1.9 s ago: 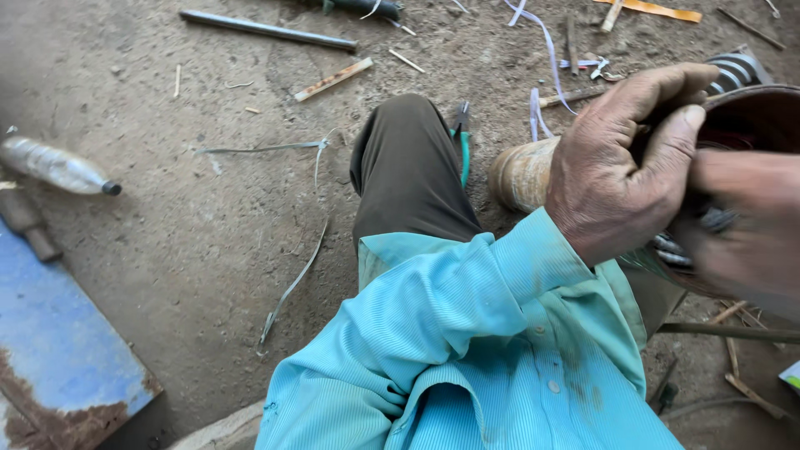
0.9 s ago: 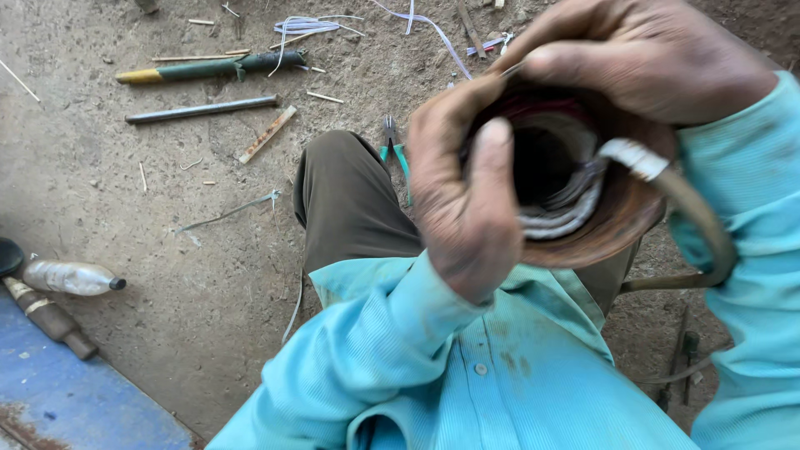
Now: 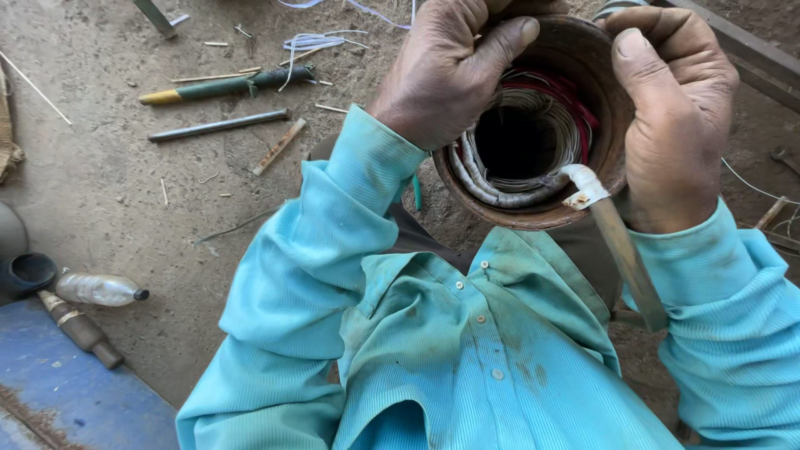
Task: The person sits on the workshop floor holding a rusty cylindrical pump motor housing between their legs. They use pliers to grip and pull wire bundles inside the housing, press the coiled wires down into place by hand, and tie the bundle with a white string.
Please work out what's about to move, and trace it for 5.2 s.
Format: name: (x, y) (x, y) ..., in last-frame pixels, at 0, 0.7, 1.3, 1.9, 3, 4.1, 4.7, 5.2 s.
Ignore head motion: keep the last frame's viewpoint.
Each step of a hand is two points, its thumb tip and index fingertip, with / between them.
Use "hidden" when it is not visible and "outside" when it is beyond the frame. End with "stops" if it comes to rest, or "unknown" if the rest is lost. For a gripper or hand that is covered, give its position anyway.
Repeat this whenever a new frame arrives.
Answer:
rusty cylindrical pump motor housing: (531, 129) (520, 128) (507, 125) (489, 106) (502, 127) (505, 124) (500, 125) (515, 120)
left hand: (530, 26)/(551, 15) (506, 33)/outside (510, 53)/(509, 42) (485, 44)/(490, 5) (475, 73)/outside (470, 56)/(478, 19) (475, 49)/(479, 21) (480, 29)/outside
right hand: (624, 44)/(616, 31) (544, 99)/(553, 15) (523, 52)/(516, 9) (508, 45)/(514, 4) (518, 75)/(497, 16) (527, 61)/(518, 20) (526, 61)/(512, 15) (534, 47)/outside

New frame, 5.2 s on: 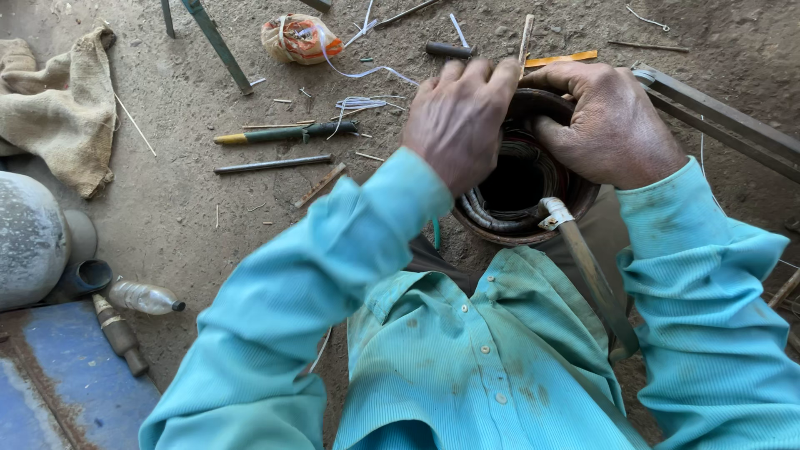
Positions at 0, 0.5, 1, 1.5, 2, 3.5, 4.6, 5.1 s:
rusty cylindrical pump motor housing: (522, 175) (533, 177) (524, 168) (519, 170) (524, 178) (505, 186) (504, 181) (519, 185)
left hand: (494, 105)/(513, 53) (524, 169)/(514, 153) (523, 172)/(516, 146) (520, 180)/(519, 152) (523, 169)/(519, 148) (475, 160)/(474, 157) (467, 197)/(462, 187) (491, 135)/(494, 157)
right hand: (538, 120)/(521, 82) (541, 85)/(530, 72) (531, 83)/(523, 73) (525, 85)/(517, 75) (527, 89)/(522, 73) (528, 106)/(526, 107) (521, 99)/(524, 111) (543, 100)/(544, 113)

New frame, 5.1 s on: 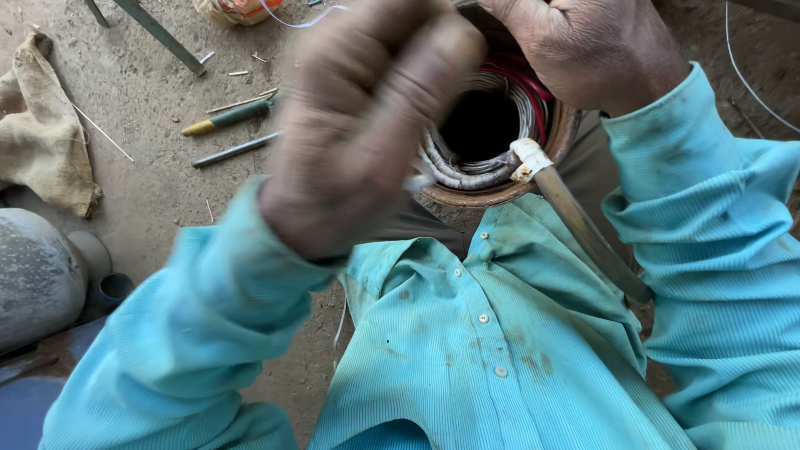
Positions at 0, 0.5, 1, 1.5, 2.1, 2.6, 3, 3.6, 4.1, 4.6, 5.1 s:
rusty cylindrical pump motor housing: (491, 115) (500, 106) (514, 105) (521, 112) (518, 109) (519, 105) (518, 112) (513, 109) (519, 106) (514, 112) (514, 112)
left hand: (410, 65)/(426, 94) (316, 84)/(285, 21) (430, 43)/outside (397, 65)/(399, 26) (402, 55)/(412, 20) (404, 53)/(417, 20) (400, 62)/(412, 27) (401, 57)/(413, 29) (409, 51)/(419, 20) (403, 57)/(417, 30) (403, 59)/(417, 35)
right hand: outside/(507, 14) outside (494, 98)/(489, 72) (462, 126)/(450, 98) (458, 131)/(458, 97) (490, 127)/(460, 117) (497, 160)/(464, 159) (491, 107)/(478, 99) (510, 122)/(509, 104) (509, 107)/(508, 104) (511, 117)/(520, 110)

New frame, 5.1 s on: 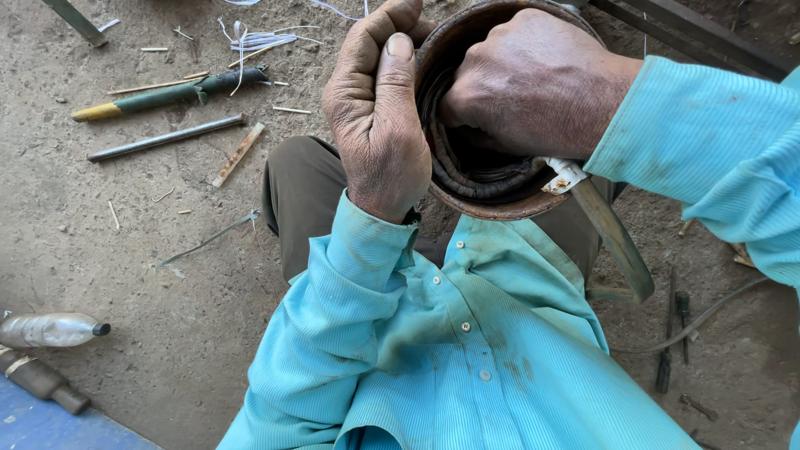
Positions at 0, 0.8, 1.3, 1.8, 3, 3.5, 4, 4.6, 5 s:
rusty cylindrical pump motor housing: (510, 115) (511, 115) (511, 111) (505, 103) hidden hidden (565, 146) (488, 93) (498, 95)
white string: (249, 41) (249, 41) (249, 41) (249, 41) (249, 41) (249, 41) (261, 30) (367, 2) outside
left hand: (395, 47)/(412, 21) (401, 38)/(427, 30) (406, 34)/(427, 29) (390, 30)/(415, 17) (465, 20)/(485, 6) (235, 87)/(221, 77) (231, 76)/(231, 79) (325, 171)/(317, 151) outside
right hand: (491, 120)/(501, 114) (450, 126)/(449, 97) (493, 39)/(495, 28) outside unknown

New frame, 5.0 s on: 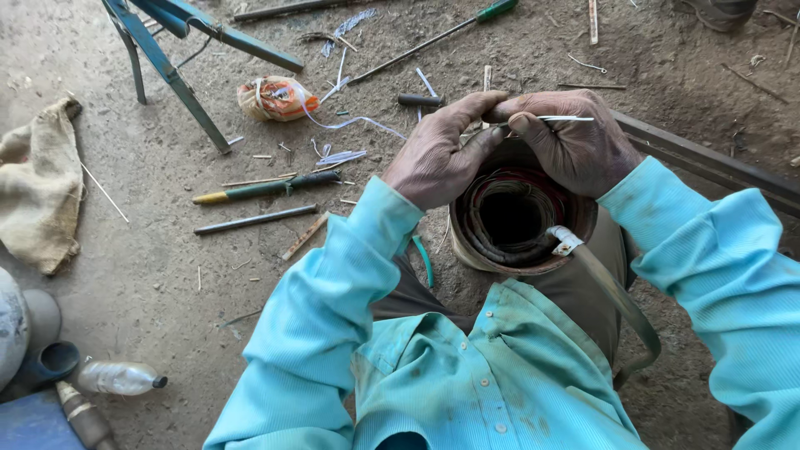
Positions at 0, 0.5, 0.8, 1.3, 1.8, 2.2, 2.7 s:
white string: (488, 129) (479, 123) (473, 121) (442, 134) (457, 162) (468, 183) (475, 233)
left hand: (501, 130)/(507, 93) (474, 134)/(479, 125) (484, 130)/(479, 128) (458, 148)/(453, 150) (456, 170)/(447, 159) (462, 184)/(455, 186) (454, 227)/(450, 220)
right hand: (509, 119)/(501, 109) (520, 109)/(500, 112) (516, 118)/(500, 115) (499, 175)/(488, 155) (496, 227)/(479, 206) (509, 235)/(492, 207) (528, 201)/(531, 170)

